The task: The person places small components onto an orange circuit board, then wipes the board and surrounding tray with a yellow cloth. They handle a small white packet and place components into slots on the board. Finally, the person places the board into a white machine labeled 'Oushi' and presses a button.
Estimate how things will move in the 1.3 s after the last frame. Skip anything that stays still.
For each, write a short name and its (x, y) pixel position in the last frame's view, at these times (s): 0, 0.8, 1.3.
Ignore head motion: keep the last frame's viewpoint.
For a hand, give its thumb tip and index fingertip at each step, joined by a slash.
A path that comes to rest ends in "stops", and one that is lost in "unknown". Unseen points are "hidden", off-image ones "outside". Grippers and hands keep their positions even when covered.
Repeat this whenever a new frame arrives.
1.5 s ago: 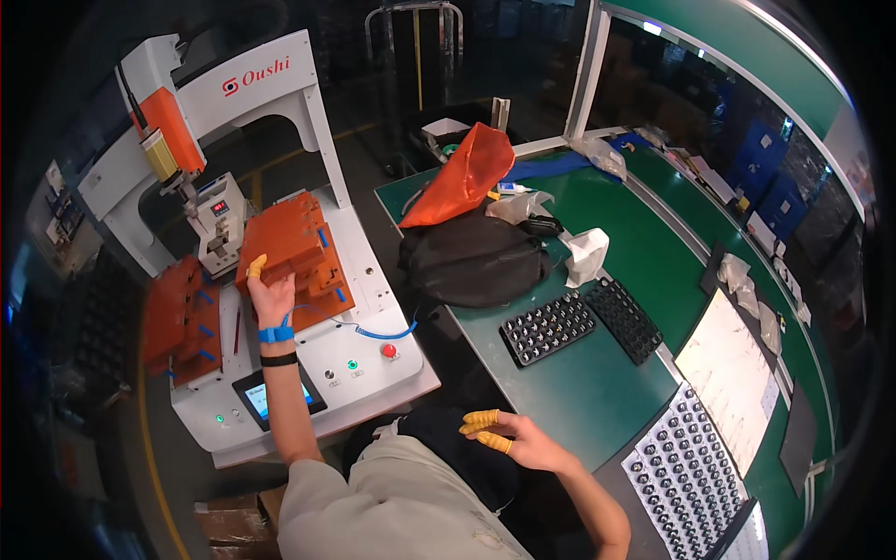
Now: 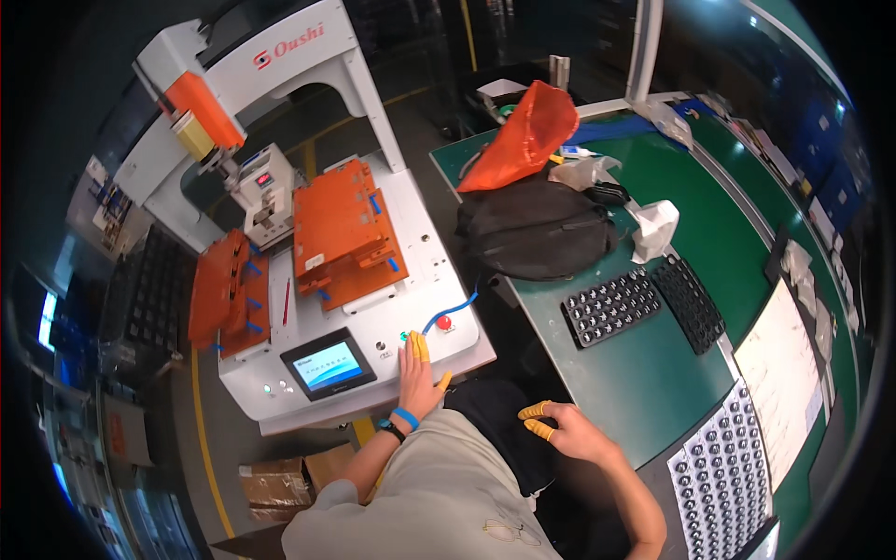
left hand: (448, 374)/(421, 336) (363, 338)/(359, 333) (210, 313)/(235, 331)
right hand: (532, 426)/(527, 414) (537, 424)/(529, 411) (549, 409)/(544, 395)

